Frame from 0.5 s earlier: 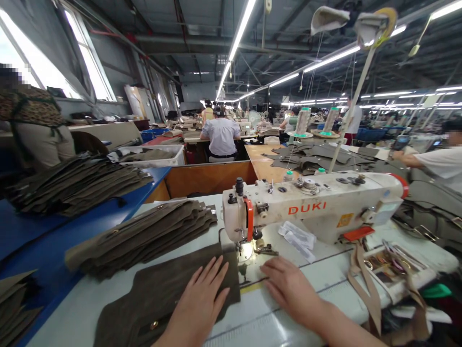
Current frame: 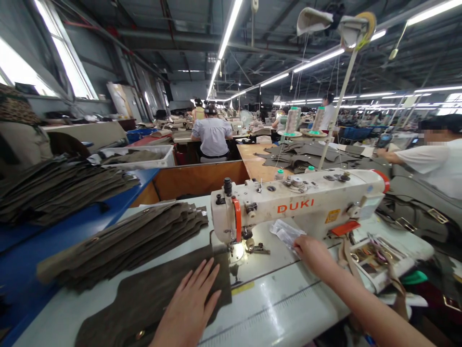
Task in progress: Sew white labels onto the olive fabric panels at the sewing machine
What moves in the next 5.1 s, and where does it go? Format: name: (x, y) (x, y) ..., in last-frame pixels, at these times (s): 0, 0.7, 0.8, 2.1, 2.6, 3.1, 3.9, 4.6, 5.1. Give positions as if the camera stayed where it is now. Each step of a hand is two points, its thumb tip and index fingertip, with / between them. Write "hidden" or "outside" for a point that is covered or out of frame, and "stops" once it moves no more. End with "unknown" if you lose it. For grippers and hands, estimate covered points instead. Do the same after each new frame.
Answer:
olive fabric panel: (159, 304) (149, 320) (150, 321) (169, 312) (172, 310) (163, 316) (157, 314) stops
white label strip: (290, 238) (256, 299) (245, 313) (225, 284) (227, 283) (223, 282) (226, 274) (226, 274) (204, 279)
left hand: (215, 293)/(221, 267) (228, 306)/(243, 283) (229, 310)/(244, 288) (224, 295)/(218, 298) (225, 296)/(218, 297) (219, 290)/(219, 294) (216, 282)/(225, 282) (216, 282)/(225, 283) (221, 290)/(229, 280)
right hand: (299, 246)/(296, 253) (260, 284)/(258, 293) (244, 298)/(242, 309) unknown

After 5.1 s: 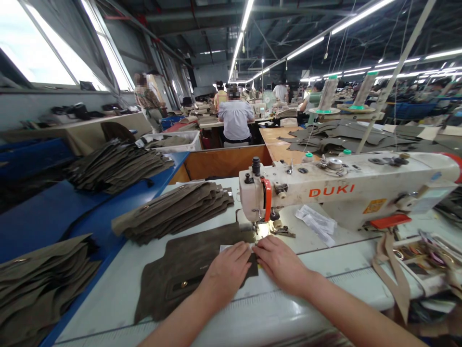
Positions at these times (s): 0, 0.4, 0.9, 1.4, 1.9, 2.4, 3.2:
olive fabric panel: (195, 270) (200, 263) (205, 255) (205, 255) (205, 254) (209, 249) (190, 287)
white label strip: (231, 249) (230, 244) (233, 237) (233, 237) (233, 236) (234, 230) (205, 188)
left hand: (247, 260)/(253, 253) (250, 255)/(256, 243) (253, 246)/(259, 237) (253, 245)/(259, 237) (253, 245)/(259, 236) (251, 238)/(256, 231) (205, 325)/(211, 278)
right hand: (259, 259)/(252, 255) (259, 248)/(255, 247) (261, 240)/(258, 242) (261, 240)/(259, 243) (261, 240)/(258, 242) (261, 242)/(259, 244) (262, 258)/(255, 258)

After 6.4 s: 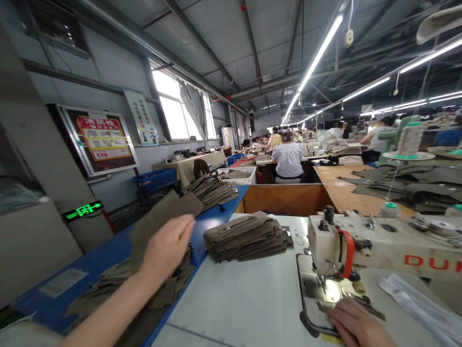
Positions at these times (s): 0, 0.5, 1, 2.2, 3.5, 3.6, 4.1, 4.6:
olive fabric panel: (162, 222) (235, 315) (256, 305) (264, 285) (269, 297) stops
white label strip: hidden hidden hidden (424, 299) (314, 308) (309, 295) (317, 301) (318, 299)
left hand: (192, 228)/(196, 225) (282, 312)/(288, 310) (301, 320)/(302, 293) (304, 316)/(308, 289) (308, 306)/(314, 309) (304, 295)/(310, 301) (310, 307)/(316, 313) (312, 303)/(317, 311)
right hand: (334, 320)/(329, 324) (336, 317)/(330, 323) (325, 346)/(311, 334) (453, 327)/(444, 331) (319, 310)/(319, 310) (329, 323)/(319, 310) outside/(314, 328) outside/(314, 328)

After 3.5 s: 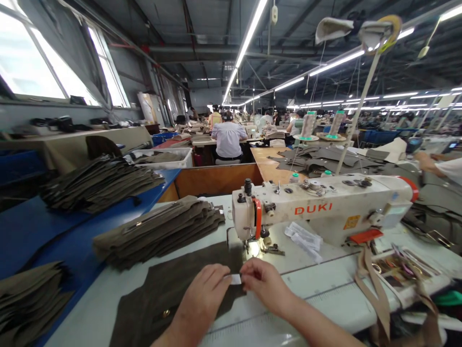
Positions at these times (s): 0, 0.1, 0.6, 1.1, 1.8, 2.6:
olive fabric panel: (177, 297) (179, 296) (179, 297) (180, 297) (181, 297) (192, 282)
white label strip: (234, 280) (230, 270) (240, 270) (241, 267) (225, 269) (226, 258)
left hand: (226, 281)/(234, 280) (224, 272)/(231, 274) (234, 278)/(238, 281) (235, 274)/(240, 279) (236, 280)/(244, 276) (244, 271)/(250, 258)
right hand: (239, 278)/(239, 278) (246, 285)/(239, 278) (246, 332)/(234, 296) (246, 332)/(234, 296) (250, 287)/(242, 281) (253, 261)/(251, 264)

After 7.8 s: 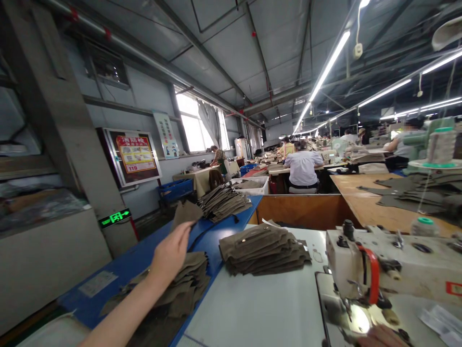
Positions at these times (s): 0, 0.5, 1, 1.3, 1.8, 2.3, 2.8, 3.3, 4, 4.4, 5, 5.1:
olive fabric panel: (180, 222) (219, 266) (269, 324) (280, 316) (280, 306) (280, 305) (280, 304) (280, 305) (280, 306) (287, 309) stops
white label strip: hidden hidden hidden hidden outside outside (459, 324) outside (457, 323) outside (333, 328) (336, 327)

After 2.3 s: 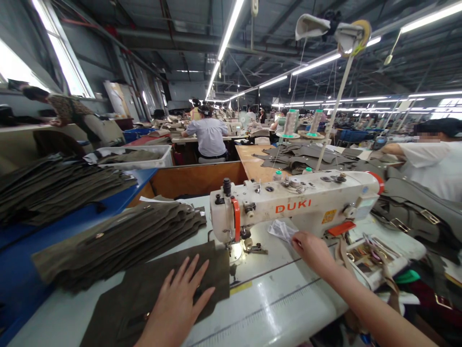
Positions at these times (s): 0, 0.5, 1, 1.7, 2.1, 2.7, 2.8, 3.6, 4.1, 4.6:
white label strip: (285, 233) (282, 231) (284, 233) (281, 231) (234, 287) (212, 283) (214, 280) (215, 274) (221, 269) (221, 270)
left hand: (210, 290)/(208, 263) (210, 289)/(207, 264) (209, 289)/(208, 263) (209, 288)/(208, 263) (219, 296)/(224, 268) (202, 286)/(210, 270) (211, 292)/(223, 278) (210, 279)/(218, 282) (217, 275)/(224, 280) (218, 277)/(224, 279)
right hand: (296, 239)/(293, 245) (292, 233)/(292, 239) (293, 233)/(292, 238) (289, 237)/(288, 240) (247, 281)/(244, 288) (216, 278)/(221, 281) (216, 279)/(221, 279) (225, 325)/(216, 294) (226, 317)/(214, 305) (225, 317)/(215, 304)

